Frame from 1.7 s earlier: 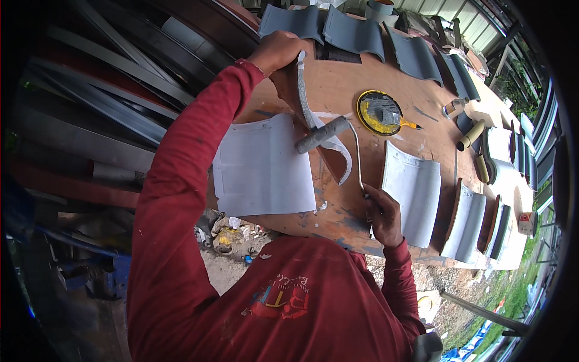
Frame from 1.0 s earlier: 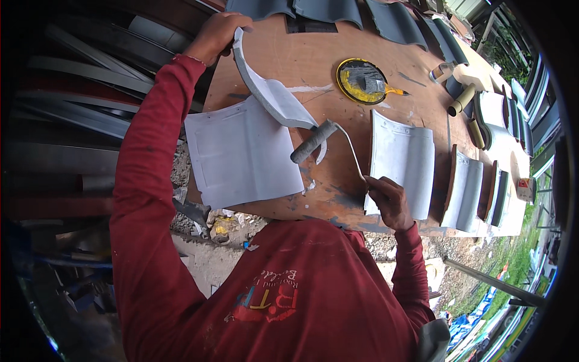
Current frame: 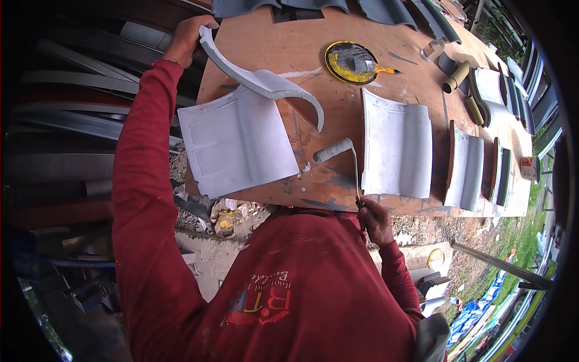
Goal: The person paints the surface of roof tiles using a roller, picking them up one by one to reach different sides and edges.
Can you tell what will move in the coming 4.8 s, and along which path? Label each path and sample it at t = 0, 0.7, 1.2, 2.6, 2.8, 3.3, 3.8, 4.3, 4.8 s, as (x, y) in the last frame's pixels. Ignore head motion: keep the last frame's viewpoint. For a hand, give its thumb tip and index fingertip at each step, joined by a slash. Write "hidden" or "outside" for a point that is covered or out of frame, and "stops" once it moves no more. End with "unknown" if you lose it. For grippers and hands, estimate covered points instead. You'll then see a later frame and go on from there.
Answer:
small paint roller: (351, 167) (373, 173) (395, 68) (294, 0) (301, 3) (299, 12) (359, 17) (410, 49) (361, 20)
white-coated curved clay roof tile: (267, 83) (273, 86) (298, 75) (279, 77) (282, 77) (289, 82) (318, 85) (348, 93) (320, 83)
white-coated curved clay roof tile: (238, 143) (238, 143) (238, 143) (238, 143) (238, 143) (238, 143) (243, 133) (260, 68) (250, 53)
left hand: (212, 22)/(214, 27) (231, 19)/(227, 23) (282, 6)/(272, 13) (313, 93)/(319, 94) (314, 94)/(319, 91) (248, 102)/(249, 92) (230, 95)/(215, 98) (250, 29)/(242, 29) (295, 52)/(304, 53)
right hand: (361, 208)/(356, 198) (355, 216)/(362, 200) (346, 85)/(376, 72) (277, 27)/(301, 20) (283, 36)/(304, 24) (286, 46)/(304, 36) (338, 51)/(356, 50) (377, 67)/(395, 74) (325, 46)/(345, 49)

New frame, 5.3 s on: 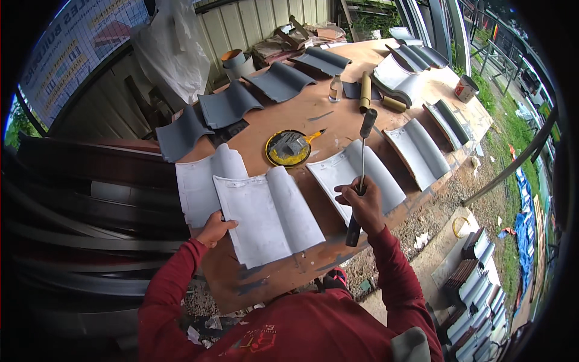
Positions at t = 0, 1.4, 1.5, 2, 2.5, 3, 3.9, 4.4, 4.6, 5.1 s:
small paint roller: (364, 170) (425, 245) (432, 240) (469, 262) (495, 198) (504, 135) (481, 88) (480, 82) (482, 82) (484, 88)
white-coated curved clay roof tile: (269, 215) (290, 254) (294, 247) stops
left hand: (237, 220)/(237, 213) (260, 238)/(255, 230) (300, 238)/(297, 231) (428, 253)/(428, 249) (468, 208)/(466, 207) (469, 145)/(469, 152) (464, 176)/(466, 183) (452, 202)/(452, 210) (450, 199)/(451, 207) (472, 126)/(473, 133)
right hand: (346, 187)/(352, 187) (411, 262)/(413, 262) (421, 266)/(421, 268) (459, 278)/(459, 275) (489, 214)/(489, 210) (505, 151)/(505, 147) (488, 91)/(483, 88) (493, 91)/(487, 84) (493, 95)/(488, 87) (490, 97)/(486, 95)

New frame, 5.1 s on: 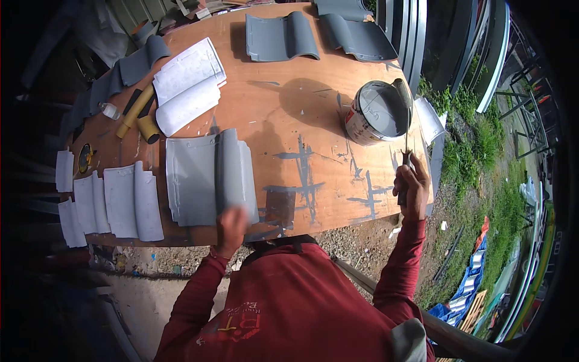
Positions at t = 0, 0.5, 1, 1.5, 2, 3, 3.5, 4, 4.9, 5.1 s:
small paint roller: (407, 136) (384, 139) (387, 142) (436, 134) (420, 88) (59, 94) (73, 112) (74, 127) (129, 203) (129, 204)
white paint bucket with red label: (376, 113) (376, 113) (378, 111) (385, 113) (382, 117) (129, 124) (121, 127) (127, 129) stops
left hand: (242, 207)/(242, 219) (337, 115)/(335, 121) (363, 76)/(364, 84) (400, 112)/(394, 111) (271, 179)/(277, 165) (176, 320)/(175, 318) (166, 318)/(168, 318) (126, 293)/(127, 291) (143, 282)/(145, 281) (140, 279)/(143, 278)
right hand: (405, 165)/(408, 152) (384, 181)/(379, 170) (390, 179)/(384, 172) (422, 141)/(417, 138) (412, 88)/(407, 88) (65, 100)/(68, 106) (76, 122)/(79, 123) (72, 133)/(79, 129) (142, 212)/(145, 210) (144, 209)/(144, 207)

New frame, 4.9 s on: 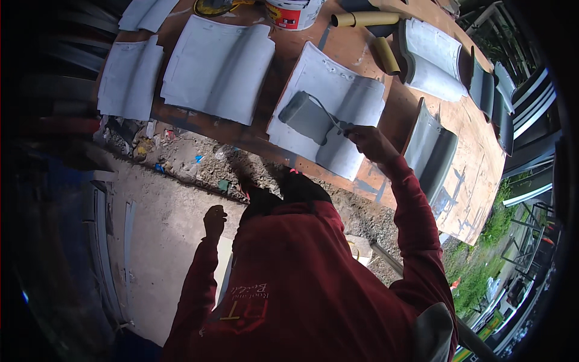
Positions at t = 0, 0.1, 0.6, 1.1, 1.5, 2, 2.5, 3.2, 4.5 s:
small paint roller: (321, 110) (319, 112) (309, 123) (305, 129) (296, 132) (326, 148) (349, 159) (378, 115) (386, 124)
left hand: (223, 206)/(224, 204) (213, 198)/(216, 197) (197, 134)/(203, 141) (200, 131)/(205, 140) (202, 129)/(208, 138) (199, 130)/(204, 139) (195, 132)/(198, 139) (191, 128)/(195, 136) (267, 85)/(259, 80)
right hand: (356, 140)/(351, 137) (358, 138)/(353, 133) (345, 147)/(340, 141) (345, 158)/(340, 154) (336, 161)/(332, 155) (361, 174)/(357, 168) (378, 194)/(375, 188) (371, 139)/(368, 133) (378, 151)/(369, 150)

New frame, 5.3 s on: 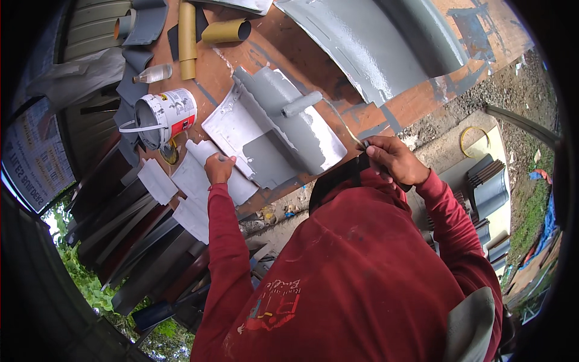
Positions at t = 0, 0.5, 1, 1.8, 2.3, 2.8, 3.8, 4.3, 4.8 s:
small paint roller: (333, 116) (362, 149) (345, 127) (350, 132) (361, 141) (383, 132) (368, 123) (376, 120) (348, 130)
left hand: (233, 158)/(226, 162) (233, 158)/(225, 162) (231, 157)/(223, 161) (237, 152)/(231, 158) (236, 149)/(233, 156) (237, 150)/(235, 159) (238, 152)/(234, 160) (237, 151)/(230, 154) (239, 150)/(232, 151)
right hand: (368, 144)/(364, 153) (398, 175)/(388, 180) (379, 153)/(368, 158) (375, 163)/(367, 160) (388, 173)/(382, 169) (424, 145)/(418, 136) (417, 125)/(406, 117) (426, 127)/(415, 118) (398, 127)/(388, 121)

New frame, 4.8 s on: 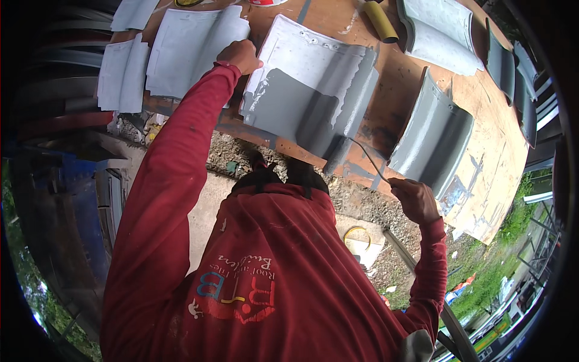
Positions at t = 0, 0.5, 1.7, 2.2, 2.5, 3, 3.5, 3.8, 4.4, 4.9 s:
small paint roller: (364, 157) (356, 146) (334, 88) (352, 95) (378, 129) (301, 84) (294, 89) (283, 93) (339, 117) (335, 124)
left hand: (259, 64)/(249, 57) (263, 63)/(252, 57) (263, 66)/(252, 69) (262, 66)/(254, 66) (262, 65)/(252, 67) (251, 62)/(252, 65) (234, 111)/(240, 107) (227, 100)/(233, 94) (227, 118)/(233, 111) (209, 126)/(214, 121)
right hand: (397, 190)/(393, 181) (394, 176)/(392, 171) (371, 113)/(374, 117) (385, 111)/(386, 115) (414, 164)/(413, 159) (340, 103)/(339, 100) (333, 109)/(332, 105) (324, 116)/(322, 111) (366, 134)/(371, 137) (360, 144)/(366, 145)

